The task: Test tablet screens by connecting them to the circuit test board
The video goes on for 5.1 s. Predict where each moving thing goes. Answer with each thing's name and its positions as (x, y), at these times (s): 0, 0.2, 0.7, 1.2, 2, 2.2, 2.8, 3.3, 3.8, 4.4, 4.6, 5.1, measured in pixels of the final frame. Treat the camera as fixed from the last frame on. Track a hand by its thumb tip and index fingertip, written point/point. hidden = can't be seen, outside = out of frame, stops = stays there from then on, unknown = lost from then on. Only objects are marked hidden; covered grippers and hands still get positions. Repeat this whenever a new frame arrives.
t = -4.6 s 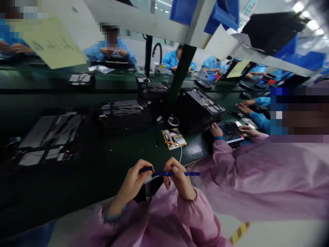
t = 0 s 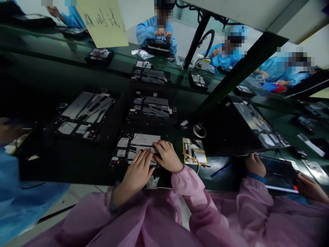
black tablet screen assembly: (138, 149) (138, 150) (142, 150) (144, 152) (149, 166) (145, 157) (146, 155) (146, 157) (145, 147) stops
left hand: (152, 168)/(153, 153) (153, 170)/(156, 156) (119, 168)/(119, 155) (118, 171)/(118, 160) (120, 142)/(120, 142) (120, 140)/(122, 136) (146, 173)/(151, 158) (145, 176)/(148, 159) (186, 154)/(185, 155) (185, 150)/(187, 149) (183, 151)/(183, 152) (181, 151)/(181, 155)
right hand: (155, 155)/(152, 144) (154, 156)/(152, 149) (170, 154)/(168, 154) (178, 152)/(173, 153) (186, 151)/(181, 148) (178, 149)/(175, 146) (176, 148)/(174, 146) (184, 154)/(179, 152) (196, 157)/(191, 158) (191, 154)/(188, 149) (189, 158)/(187, 150) (188, 159)/(186, 150)

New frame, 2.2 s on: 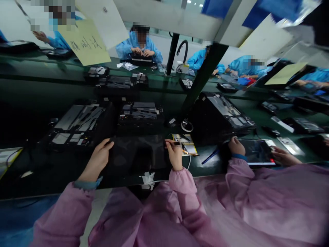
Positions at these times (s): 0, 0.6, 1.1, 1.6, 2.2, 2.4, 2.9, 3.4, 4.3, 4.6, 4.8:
black tablet screen assembly: (139, 154) (140, 153) (140, 155) (138, 145) stops
left hand: (114, 142)/(115, 139) (142, 170)/(145, 155) (141, 171)/(142, 156) (176, 147)/(176, 147) (175, 143)/(177, 142) (174, 144)/(174, 145) (172, 145)/(173, 149) (171, 145)/(173, 149) (176, 155)/(176, 153) (179, 155)/(182, 156) (180, 157)/(182, 158)
right hand: (168, 142)/(165, 140) (167, 142)/(165, 141) (174, 146)/(170, 146) (185, 147)/(182, 149) (181, 146)/(178, 143) (180, 150)/(178, 143) (179, 151)/(177, 143) (179, 152)/(176, 146) (196, 153)/(196, 149) (196, 153)/(193, 153) (196, 146)/(194, 147)

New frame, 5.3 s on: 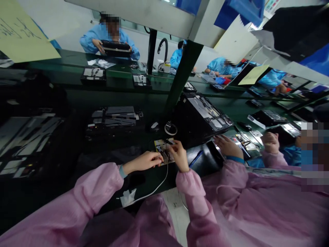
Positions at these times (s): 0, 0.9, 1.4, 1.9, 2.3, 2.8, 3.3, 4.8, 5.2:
left hand: (162, 161)/(163, 163) (163, 152)/(164, 156) (162, 149)/(168, 145) (160, 146)/(162, 151) (159, 150)/(159, 152) (158, 153)/(157, 155) (159, 152)/(158, 154) (158, 155)/(158, 157) (157, 155)/(157, 156)
right hand: (168, 147)/(170, 141) (179, 153)/(181, 149) unknown

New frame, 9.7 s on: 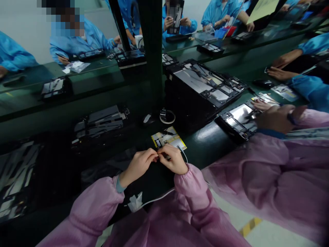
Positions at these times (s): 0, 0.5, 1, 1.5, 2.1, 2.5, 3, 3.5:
black tablet screen assembly: (109, 170) (109, 170) (109, 170) (109, 170) (116, 178) (126, 172) (126, 167) (123, 155)
left hand: (155, 155)/(156, 159) (155, 156)/(156, 157) (157, 157)/(158, 159) (157, 157)/(158, 159) (51, 206)/(61, 185) (63, 205)/(71, 191) (62, 190)/(79, 181) (70, 173)/(85, 165)
right hand: (159, 154)/(158, 157) (168, 143)/(163, 143) (170, 139)/(165, 134) (171, 139)/(165, 134) (172, 140)/(168, 135) (117, 190)/(111, 183) (135, 174)/(130, 167) (119, 189)/(112, 182)

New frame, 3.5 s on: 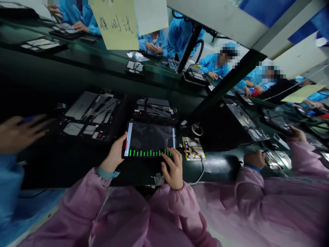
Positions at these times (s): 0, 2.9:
black tablet screen assembly: (150, 141) (143, 148)
right hand: (165, 162)/(161, 154) (183, 153)/(179, 151)

